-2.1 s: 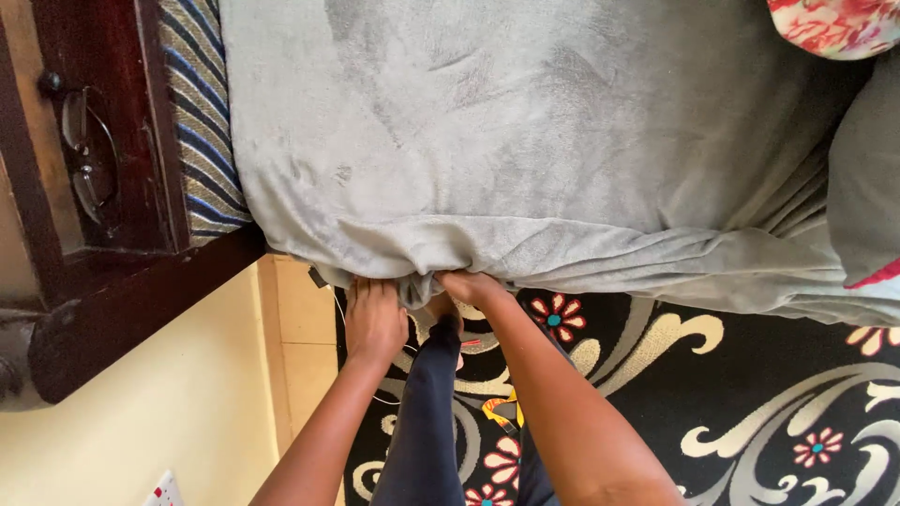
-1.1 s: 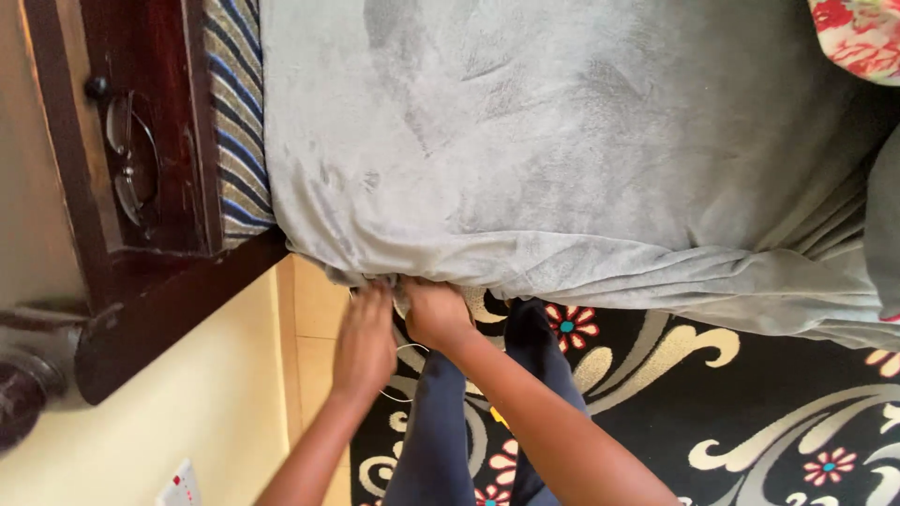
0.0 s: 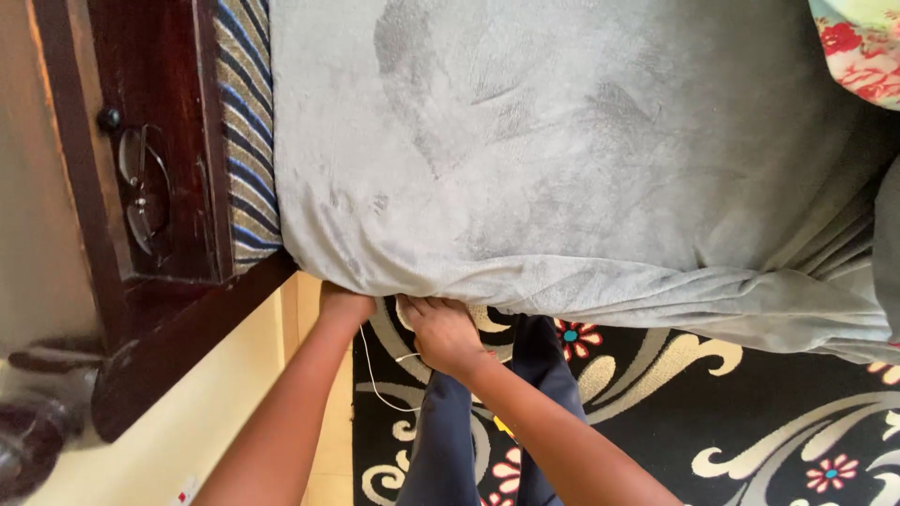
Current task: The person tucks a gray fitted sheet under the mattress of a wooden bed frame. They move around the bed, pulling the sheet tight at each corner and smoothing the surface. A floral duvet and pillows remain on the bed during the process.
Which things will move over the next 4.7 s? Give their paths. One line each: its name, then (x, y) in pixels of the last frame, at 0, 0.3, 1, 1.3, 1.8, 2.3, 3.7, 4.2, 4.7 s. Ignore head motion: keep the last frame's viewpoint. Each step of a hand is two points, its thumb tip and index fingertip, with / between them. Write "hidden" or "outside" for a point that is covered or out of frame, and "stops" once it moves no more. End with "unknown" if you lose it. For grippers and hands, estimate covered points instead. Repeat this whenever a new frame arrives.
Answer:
gray fitted sheet: (591, 169) (587, 168) (624, 173) (618, 179) (631, 200) (651, 196) (618, 184) (625, 186) (609, 184)
left hand: (368, 289)/(367, 259) (367, 261)/(362, 238) (376, 302)/(373, 278) (424, 337)/(411, 299) (525, 357)/(547, 328) (569, 352)/(579, 314) (521, 328)/(516, 307) (516, 313)/(504, 283) (508, 309)/(495, 283)
right hand: (422, 334)/(402, 291) (402, 315)/(393, 282) (502, 350)/(506, 333) (595, 315)/(580, 312) (635, 335)/(624, 327) (643, 341)/(636, 333) (559, 313)/(559, 300) (601, 348)/(604, 335) (597, 334)/(601, 307)

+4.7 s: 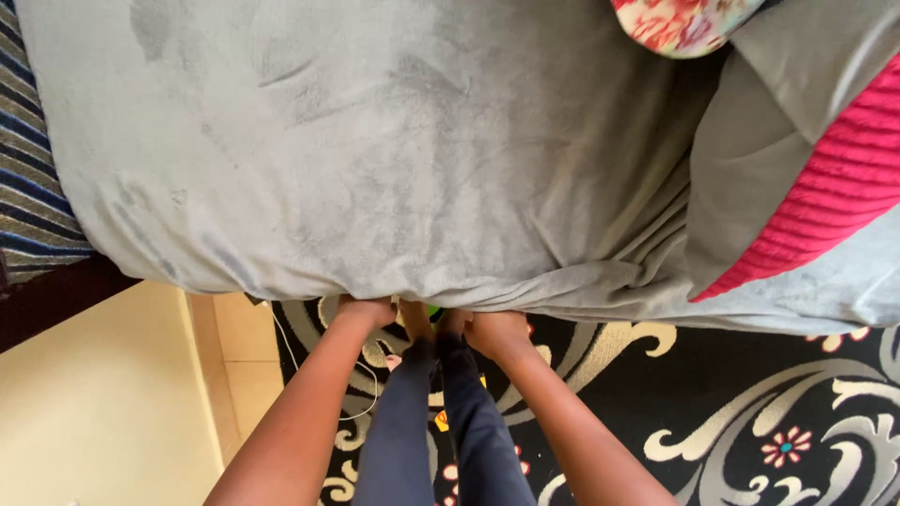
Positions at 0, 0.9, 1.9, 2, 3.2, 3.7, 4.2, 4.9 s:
gray fitted sheet: (478, 169) (494, 169) (517, 159) (521, 160) (689, 250) (653, 237) (643, 235) (663, 237)
left hand: (394, 305)/(386, 280) (441, 338)/(424, 312) (546, 344)/(551, 309) (565, 369)/(578, 325) (639, 373)/(652, 329) (612, 327)/(606, 302) (603, 356)/(605, 324) (544, 320)/(531, 289)
right hand: (466, 323)/(473, 295) (605, 302)/(583, 290) (569, 308)/(583, 278) (560, 302)/(579, 270) (684, 334)/(678, 327) (641, 341)/(641, 314) (604, 313)/(606, 287) (642, 338)/(648, 315)

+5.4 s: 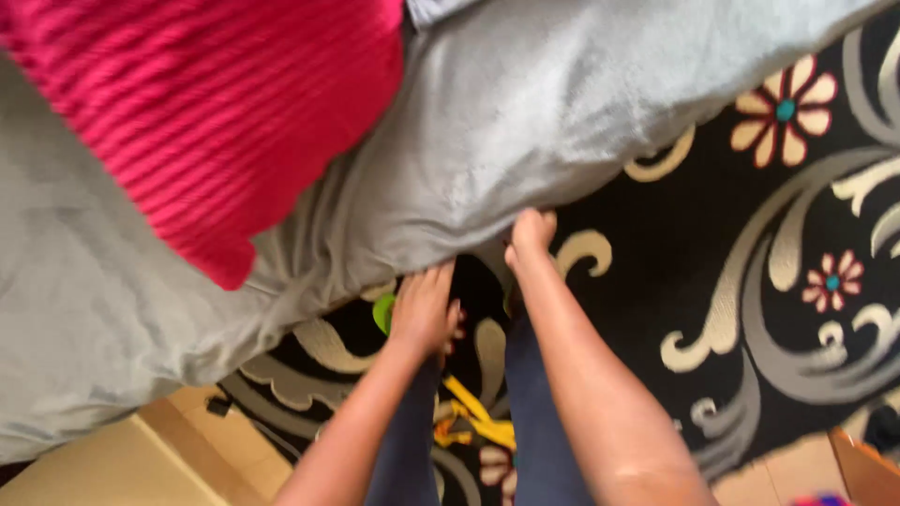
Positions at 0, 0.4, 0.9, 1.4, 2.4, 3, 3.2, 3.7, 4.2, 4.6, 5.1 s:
gray fitted sheet: (408, 162) (450, 134) (450, 130) (476, 110) (522, 101) (500, 110) (501, 106) (505, 97) (544, 83) (559, 73) (560, 68)
left hand: (454, 305)/(442, 256) (479, 260)/(463, 225) (492, 253)/(469, 223) (529, 253)/(510, 214) (624, 213)/(613, 157) (614, 193)/(593, 153) (596, 202)/(582, 171) (592, 192)/(568, 169) (632, 174)/(598, 139) (613, 183)/(585, 170) (612, 178)/(587, 167)
right hand: (524, 202)/(519, 195) (532, 226)/(531, 201) (492, 202)/(505, 181) (557, 220)/(554, 197) (648, 172)/(646, 134) (622, 155)/(611, 124) (638, 155)/(645, 118) (674, 126)/(673, 112) (641, 134)/(627, 117) (663, 143)/(648, 125) (639, 158)/(622, 137)

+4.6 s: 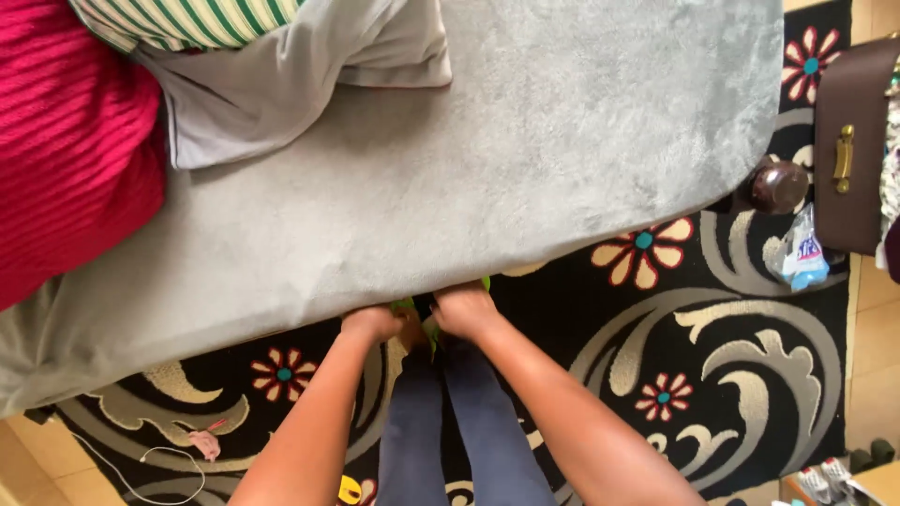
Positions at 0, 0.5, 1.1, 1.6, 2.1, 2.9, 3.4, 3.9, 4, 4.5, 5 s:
gray fitted sheet: (380, 204) (392, 190) (398, 168) (396, 203) (400, 206) (436, 180) (425, 97) stops
left hand: (408, 317)/(396, 293) (406, 313)/(397, 291) (410, 303)/(398, 291) (411, 347)/(403, 338) (411, 368)/(394, 360) (488, 289)/(502, 297) (629, 240)/(615, 229) (846, 152)/(818, 138) outside outside outside
right hand: (436, 304)/(435, 280) (427, 305)/(426, 277) (414, 293)/(425, 275) (443, 345)/(436, 324) (507, 312)/(511, 279) (633, 297)/(637, 271) (655, 228)/(650, 183) outside outside outside unknown

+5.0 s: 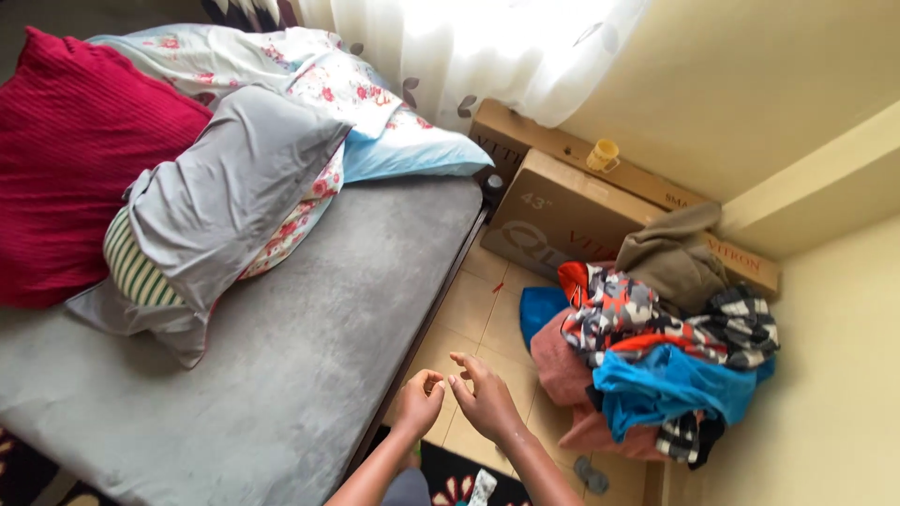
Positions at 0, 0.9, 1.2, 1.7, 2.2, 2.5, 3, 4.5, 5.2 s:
blue and white floral duvet: (309, 77) (309, 77) (309, 77) (309, 77) (322, 84) (331, 63) (302, 109) (334, 138) (342, 141)
left hand: (442, 382)/(438, 380) (499, 202)/(495, 205) (496, 174)/(494, 179) (471, 156)/(472, 167) (459, 148)/(462, 159) (455, 148)/(454, 151) (456, 173)/(448, 169) (434, 156)/(413, 152) (438, 159)/(420, 162)
right hand: (452, 377)/(454, 353) (522, 180)/(515, 171) (513, 151)/(507, 146) (492, 121)/(486, 118) (489, 122)/(485, 122) (457, 87)/(454, 124) (378, 170)/(337, 166) (390, 188)/(385, 184) (471, 175)/(475, 168)

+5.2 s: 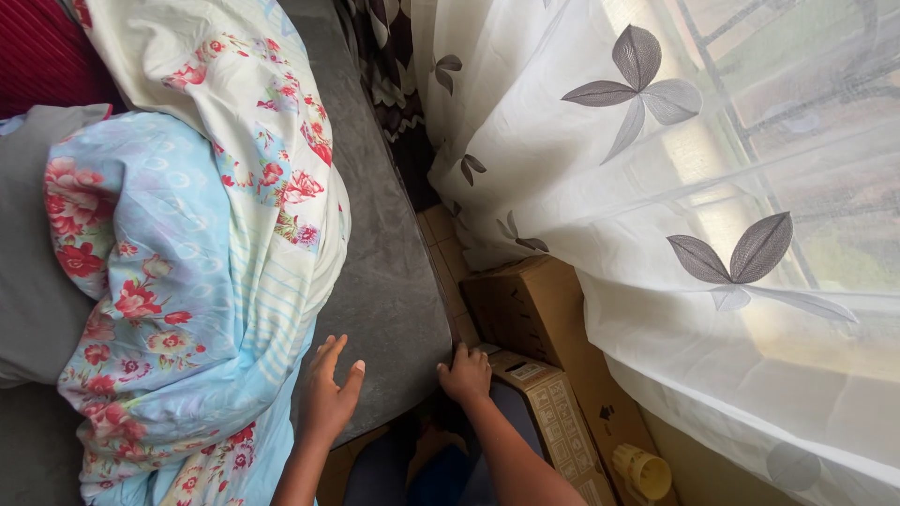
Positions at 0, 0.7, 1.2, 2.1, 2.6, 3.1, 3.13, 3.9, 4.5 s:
gray fitted sheet: (380, 288) (396, 255) (371, 281) (367, 312) (381, 289) (380, 283) (383, 280) (389, 196) (366, 180)
left hand: (361, 365)/(343, 338) (408, 323)/(391, 306) (395, 433)/(410, 431) (363, 397)/(388, 379) (361, 397)/(385, 380) (364, 424)/(389, 418) (365, 428)/(390, 424) (470, 269)/(456, 279) (453, 221)/(421, 236)
right hand: (440, 361)/(461, 346) (458, 337)/(464, 339) (457, 347)/(471, 345) (454, 350)/(468, 360) (451, 348)/(468, 343) (461, 333)/(471, 329) (462, 330)/(470, 326) (446, 251)/(420, 241) (441, 258)/(412, 246)

